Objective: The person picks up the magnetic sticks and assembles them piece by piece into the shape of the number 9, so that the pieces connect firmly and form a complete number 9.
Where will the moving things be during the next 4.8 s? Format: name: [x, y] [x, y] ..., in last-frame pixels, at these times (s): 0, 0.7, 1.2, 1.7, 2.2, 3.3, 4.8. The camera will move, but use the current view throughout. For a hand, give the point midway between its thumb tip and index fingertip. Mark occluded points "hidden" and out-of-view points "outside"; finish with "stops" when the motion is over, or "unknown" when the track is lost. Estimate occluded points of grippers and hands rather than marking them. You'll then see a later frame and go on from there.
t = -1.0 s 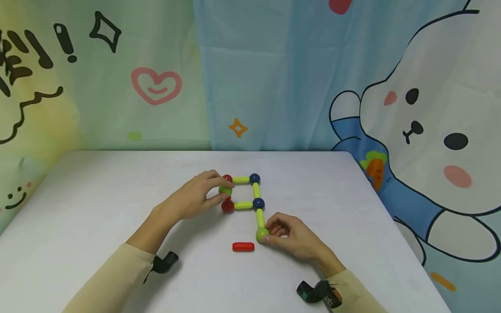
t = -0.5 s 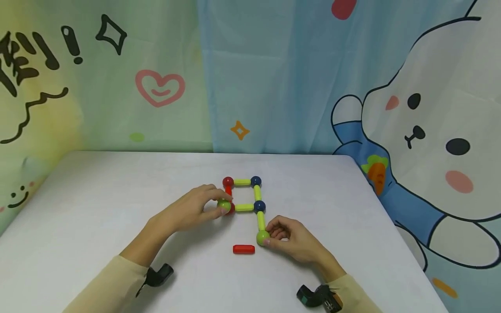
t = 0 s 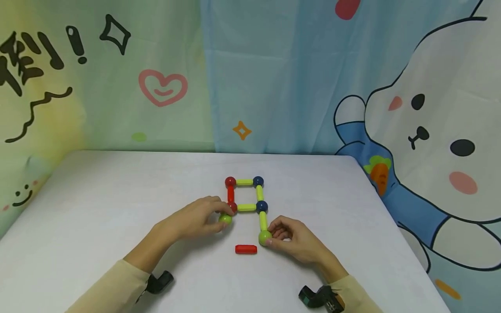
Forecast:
green magnetic ball: [225, 220] [220, 227] stops
red magnetic stick: [246, 250] [246, 250] [246, 250] [246, 250] [246, 250] [246, 250] [247, 237]
left hand: [236, 219] [230, 226] [230, 226] [236, 223] [245, 234] [255, 246] [253, 236]

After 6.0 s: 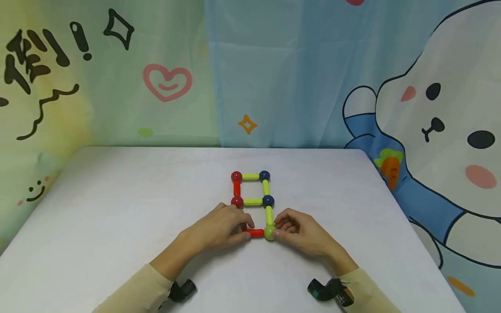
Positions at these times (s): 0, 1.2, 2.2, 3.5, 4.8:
green magnetic ball: [224, 225] [224, 225] [216, 227] [223, 231] [236, 232]
left hand: [257, 231] [237, 225] [226, 227] [233, 229] [245, 231]
right hand: [279, 227] [265, 222] [258, 232] stops

